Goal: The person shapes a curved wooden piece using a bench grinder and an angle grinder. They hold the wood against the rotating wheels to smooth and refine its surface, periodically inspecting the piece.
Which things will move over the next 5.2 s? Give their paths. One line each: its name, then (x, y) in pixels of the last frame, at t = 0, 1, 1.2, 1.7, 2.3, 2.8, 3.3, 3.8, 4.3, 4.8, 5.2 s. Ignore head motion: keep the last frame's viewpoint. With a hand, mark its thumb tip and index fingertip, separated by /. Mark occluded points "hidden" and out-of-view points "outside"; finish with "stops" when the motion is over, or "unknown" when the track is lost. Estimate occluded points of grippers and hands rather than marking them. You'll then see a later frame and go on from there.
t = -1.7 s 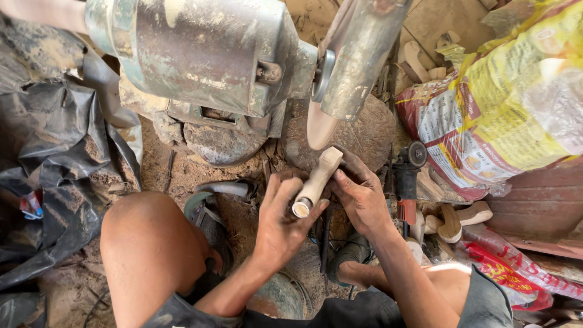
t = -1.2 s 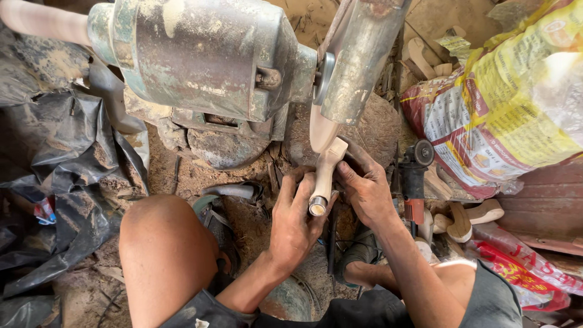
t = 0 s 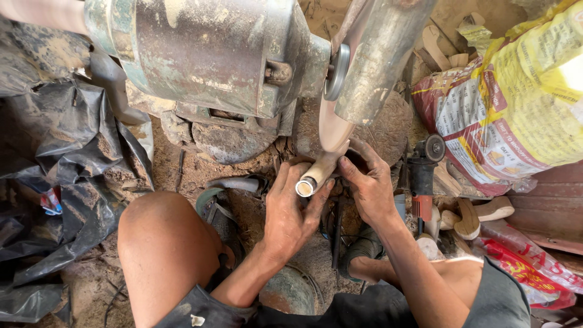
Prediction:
curved wooden handle with metal ferrule: (322, 169) (324, 176) (336, 183) (335, 175) (320, 165) (318, 167) (319, 160) (321, 158) (316, 159) stops
left hand: (327, 181)/(314, 166) (333, 194)/(319, 177) (327, 218)/(335, 194) (336, 200)/(331, 175) (328, 178)/(315, 164) (319, 179)/(311, 166) (302, 166)/(304, 160) (306, 164)/(309, 157) (299, 160)/(301, 158) (300, 161)/(305, 157) (296, 160)/(295, 155)
right hand: (343, 160)/(341, 139) (342, 167)/(340, 144) (350, 173)/(344, 142) (352, 165)/(350, 138) (342, 154)/(347, 128) (353, 164)/(353, 139) (350, 154)/(348, 130) (354, 151)/(354, 131) (349, 154)/(350, 132) (349, 156)/(347, 138) (345, 159)/(345, 142)

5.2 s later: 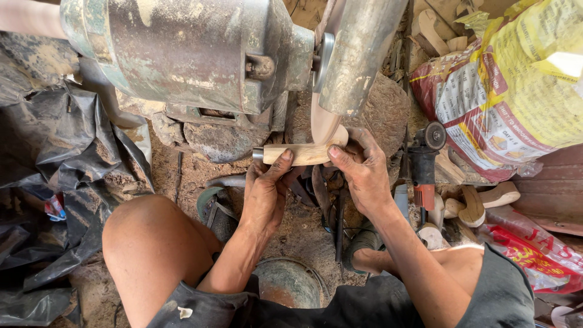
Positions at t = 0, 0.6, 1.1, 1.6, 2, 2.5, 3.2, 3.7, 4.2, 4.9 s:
curved wooden handle with metal ferrule: (302, 153) (330, 168) (340, 140) (328, 143) (325, 142) (337, 145) (333, 141) (334, 138) (338, 157) (320, 161)
left hand: (285, 153)/(286, 149) (312, 171)/(314, 166) (324, 173)/(313, 152) (314, 158)/(311, 150) (310, 154)/(312, 147) (312, 170)/(307, 153) (314, 159)/(320, 152) (314, 151)/(325, 143) (311, 162)/(315, 157) (308, 177)/(313, 161)
right hand: (334, 149)/(335, 132) (341, 175)/(330, 160) (348, 152)/(339, 128) (338, 141)/(332, 122) (337, 138)/(331, 119) (340, 162)/(337, 136) (343, 154)/(341, 129) (345, 143)/(344, 120) (325, 177)/(339, 150) (351, 148)/(347, 130)

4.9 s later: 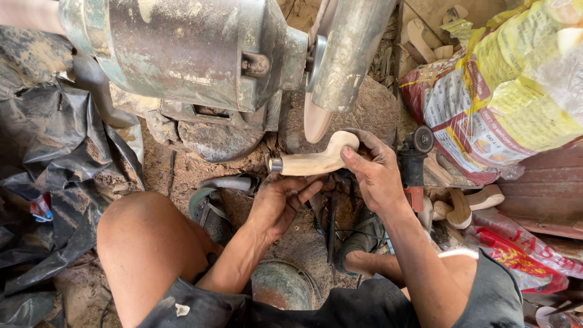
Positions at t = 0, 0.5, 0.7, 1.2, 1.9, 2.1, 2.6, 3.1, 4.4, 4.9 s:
curved wooden handle with metal ferrule: (316, 161) (306, 149) (305, 149) (304, 149) (306, 154) (306, 150) (300, 153) (308, 152) (309, 161) (328, 168)
left hand: (305, 177)/(309, 161) (295, 148)/(304, 146) (295, 147)/(305, 145) (292, 147)/(300, 145) (298, 156)/(301, 150) (297, 147)/(300, 144) (291, 153)/(295, 149) (315, 166)/(308, 152) (313, 178)/(304, 163) (309, 215)/(330, 168)
right hand: (347, 149)/(343, 132) (340, 141)/(338, 120) (339, 141)/(338, 119) (334, 145)/(337, 122) (339, 154)/(337, 131) (340, 145)/(338, 124) (332, 156)/(333, 133) (339, 148)/(341, 120) (338, 157)/(333, 131) (364, 144)/(350, 130)

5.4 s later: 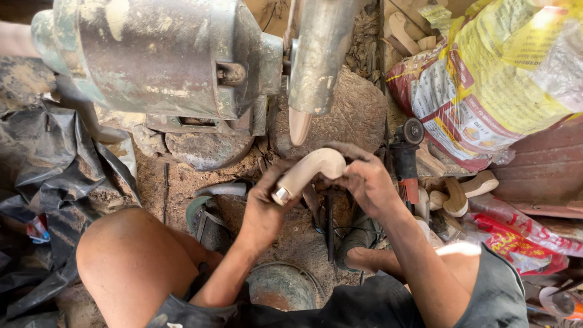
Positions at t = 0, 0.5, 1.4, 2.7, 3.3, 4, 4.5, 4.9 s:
curved wooden handle with metal ferrule: (308, 169) (291, 185) (283, 191) (281, 208) (278, 220) (285, 219) (286, 220) (303, 219)
left hand: (302, 196)/(304, 167) (258, 172)/(280, 164) (261, 170)/(286, 170) (260, 203)/(278, 187) (255, 216)/(275, 199) (280, 241)/(286, 201) (276, 244)/(283, 196) (303, 251)/(294, 219)
right hand: (348, 168)/(327, 146) (296, 224)/(293, 198) (280, 237)/(295, 206) (274, 241)/(292, 213) (270, 255)/(280, 226) (292, 238)/(305, 222) (299, 241)/(313, 230) (290, 251)/(298, 217)

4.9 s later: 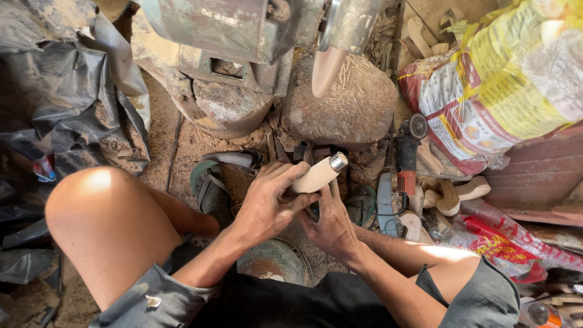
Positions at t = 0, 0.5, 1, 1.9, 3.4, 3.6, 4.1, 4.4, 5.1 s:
curved wooden handle with metal ferrule: (316, 176) (335, 173) (334, 192) (360, 208) (293, 136) stops
black and orange angle grinder: (407, 155) (407, 155) (405, 151) (430, 190) (354, 181) (349, 178) (340, 170) stops
left hand: (314, 201)/(310, 170) (330, 198)/(324, 170) (333, 180)/(335, 181) (378, 238)/(365, 202) (286, 137)/(266, 126) (284, 130)/(263, 117) (283, 132)/(266, 115) (284, 133)/(270, 118) (285, 133)/(257, 116)
right hand: (298, 209)/(311, 176) (397, 172)/(411, 158) (393, 151)/(423, 142) (428, 189)/(422, 166) (342, 191)/(348, 184) (336, 187)/(344, 177) (328, 178)/(337, 164) (327, 176)/(336, 162) (327, 175)/(337, 159)

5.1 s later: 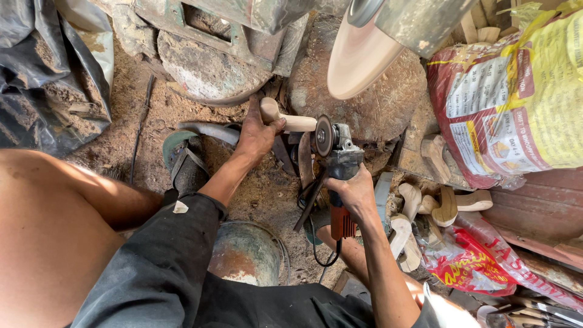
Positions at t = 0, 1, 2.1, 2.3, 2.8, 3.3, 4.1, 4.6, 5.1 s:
left hand: (284, 120)/(253, 93) (287, 126)/(257, 102) (287, 121)/(279, 104) (289, 122)/(281, 109) (281, 122)/(272, 109) (283, 120)/(276, 115) (287, 118)/(284, 108) stops
right hand: (326, 180)/(341, 162) (332, 184)/(345, 168) (326, 181)/(339, 164) (327, 178)/(337, 163) (330, 182)/(343, 169) (335, 182)/(350, 169) (323, 180)/(338, 164) stops

